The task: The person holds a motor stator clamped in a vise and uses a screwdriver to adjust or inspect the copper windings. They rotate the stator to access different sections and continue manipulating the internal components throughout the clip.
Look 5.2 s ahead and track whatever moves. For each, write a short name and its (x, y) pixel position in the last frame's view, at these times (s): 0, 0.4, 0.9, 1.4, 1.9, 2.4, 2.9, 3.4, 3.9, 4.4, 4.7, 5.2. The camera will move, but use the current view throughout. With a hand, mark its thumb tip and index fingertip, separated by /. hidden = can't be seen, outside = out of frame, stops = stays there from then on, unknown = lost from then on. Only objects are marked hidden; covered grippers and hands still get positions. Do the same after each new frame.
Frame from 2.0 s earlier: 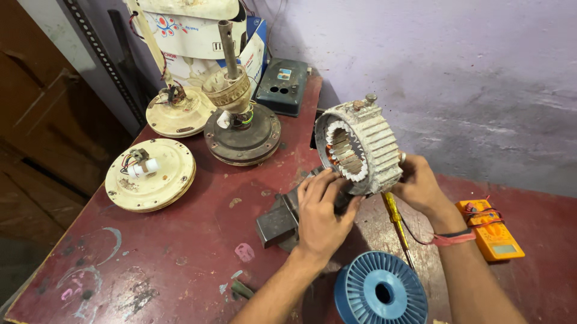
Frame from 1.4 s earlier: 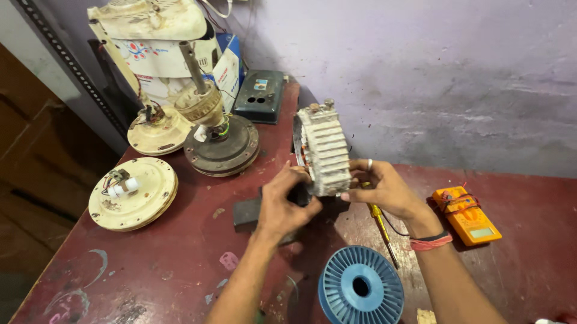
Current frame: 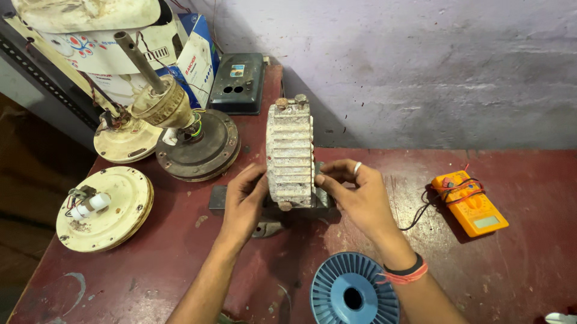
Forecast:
gray ribbed motor stator: (290, 155) (284, 161) (281, 161) (281, 156) (301, 147) (308, 139) (301, 136) (302, 136) (302, 138) (298, 135) (294, 131) (297, 128)
dark metal bench vise: (275, 208) (272, 219) (272, 219) (272, 219) (273, 212) (238, 227) (232, 240) (234, 237) (232, 236) (235, 236) (241, 233) (241, 229)
left hand: (271, 178)/(279, 170) (275, 182)/(281, 174) (273, 180)/(280, 173) (270, 183)/(277, 172) (280, 172)/(277, 150) (294, 170)/(274, 163) (297, 186)/(293, 174) (299, 182)/(299, 175) (298, 193)/(295, 177) (290, 189)/(284, 171) (272, 174)/(260, 153) (270, 166)/(268, 147)
right hand: (320, 181)/(321, 172) (315, 181)/(316, 171) (314, 177)/(314, 174) (314, 180)/(313, 175) (325, 178)/(322, 165) (302, 200)/(315, 172) (314, 188)/(323, 159) (320, 192)/(325, 158) (319, 191)/(323, 158) (311, 188)/(317, 153) (300, 183)/(312, 146) (299, 188)/(319, 155)

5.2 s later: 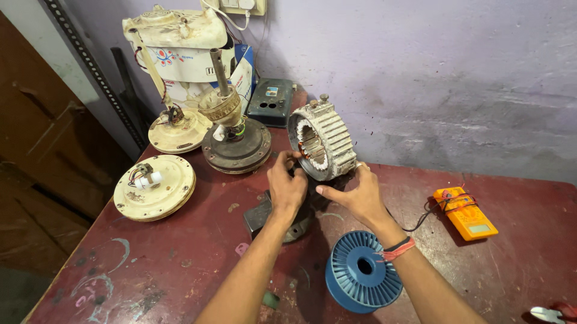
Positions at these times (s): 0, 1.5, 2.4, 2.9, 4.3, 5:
gray ribbed motor stator: (322, 140) (324, 145) (339, 171) (326, 158) (325, 153) (324, 154)
dark metal bench vise: (270, 216) (303, 205) (313, 211) (312, 196) stops
left hand: (296, 170)/(296, 154) (299, 168)/(296, 167) (299, 185)/(304, 177) (290, 167)/(296, 161) (296, 210)/(296, 195) (303, 197)/(307, 163)
right hand: (321, 189)/(338, 164) (357, 180)/(357, 180) (368, 205)/(364, 198) (361, 205)/(362, 196) (374, 206)/(370, 195) (342, 183)/(338, 182)

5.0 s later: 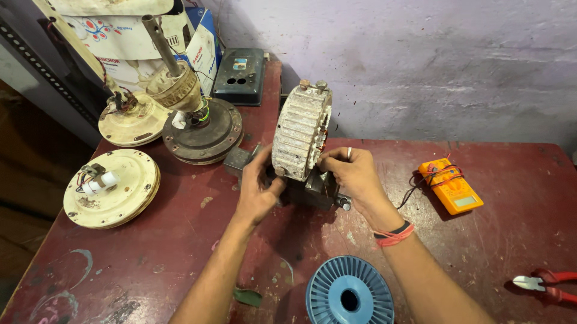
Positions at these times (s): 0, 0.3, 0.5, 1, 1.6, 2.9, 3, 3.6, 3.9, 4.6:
blue plastic wire spool: (350, 298) (350, 298) (350, 298) (350, 298) (350, 298) (350, 299) (350, 300) (310, 250) stops
left hand: (281, 181)/(283, 143) (295, 185)/(294, 160) (298, 184)/(297, 165) (302, 185)/(298, 163) (303, 182)/(296, 160) (329, 253)/(323, 236) (336, 271)/(331, 254) (335, 278)/(329, 241) (284, 236)/(285, 222) (314, 259)/(336, 249)
right hand: (324, 161)/(320, 161) (324, 160)/(323, 165) (321, 158)/(329, 168) (325, 170)/(324, 163) (317, 172)/(321, 166) (348, 251)/(347, 249) (349, 248)/(347, 253) (353, 227)/(348, 237) (361, 216)/(355, 224) (388, 226)/(385, 232)

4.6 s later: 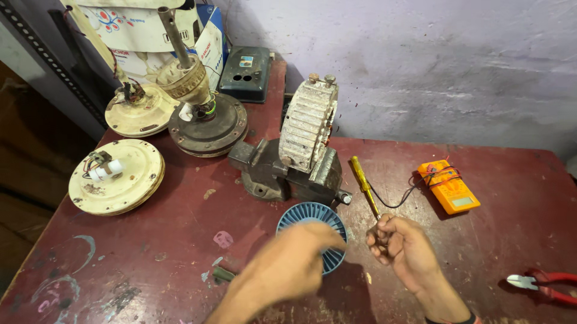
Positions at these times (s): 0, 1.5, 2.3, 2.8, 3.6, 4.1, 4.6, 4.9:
gray ribbed motor stator: (308, 124) (306, 125) (312, 120) (309, 121) (309, 121) (309, 121) (320, 122) (328, 119)
left hand: (315, 251)/(337, 242) (274, 157)/(275, 119) (279, 148)/(277, 126) (346, 199)/(348, 168) (321, 200)/(317, 162) (266, 152)/(273, 151) (311, 145)/(317, 142) (329, 140)/(323, 143)
right hand: (386, 224)/(383, 230) (322, 156)/(322, 156) (336, 148)/(330, 142) (340, 168)/(338, 160) (327, 149)/(321, 144) (315, 144)/(312, 145) (336, 133)/(326, 124) (346, 121)/(337, 116)

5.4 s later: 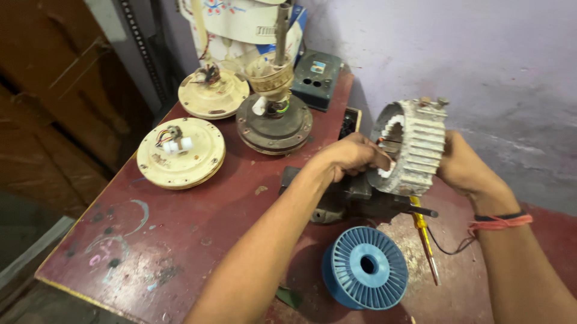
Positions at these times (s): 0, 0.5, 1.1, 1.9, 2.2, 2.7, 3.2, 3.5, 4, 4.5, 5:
left hand: (388, 166)/(385, 165) (383, 161)/(381, 164) (373, 158)/(376, 159) (365, 157)/(364, 165) (364, 165)/(363, 172) (370, 173)/(371, 176) (376, 166)/(372, 177) (380, 168)/(372, 179) (380, 178)/(377, 171) (374, 177)/(375, 172) (369, 186)/(380, 179)
right hand: (414, 153)/(406, 143) (410, 164)/(400, 155) (395, 158)/(388, 152) (404, 164)/(396, 150) (408, 166)/(400, 156) (415, 165)/(407, 155) (412, 156)/(403, 152) (415, 154)/(407, 150) (415, 152)/(406, 151) (416, 156)/(407, 150) (419, 159)/(411, 152)

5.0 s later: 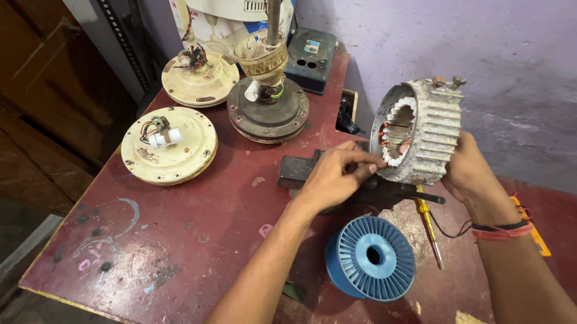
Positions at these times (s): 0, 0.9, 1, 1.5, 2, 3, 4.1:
gray ribbed motor stator: (416, 132) (421, 133) (420, 133) (416, 133) (383, 131) (347, 128) (349, 129)
left hand: (371, 171)/(382, 163) (369, 173)/(384, 160) (372, 169)/(384, 160) (376, 162)/(376, 159) (360, 159)/(360, 151) (329, 163)/(337, 152) (331, 157)/(341, 147)
right hand: (421, 141)/(412, 134) (417, 150)/(413, 143) (418, 147)/(413, 142) (431, 148)/(420, 140) (399, 151)/(394, 163) (371, 168)/(367, 157) (375, 173)/(370, 169)

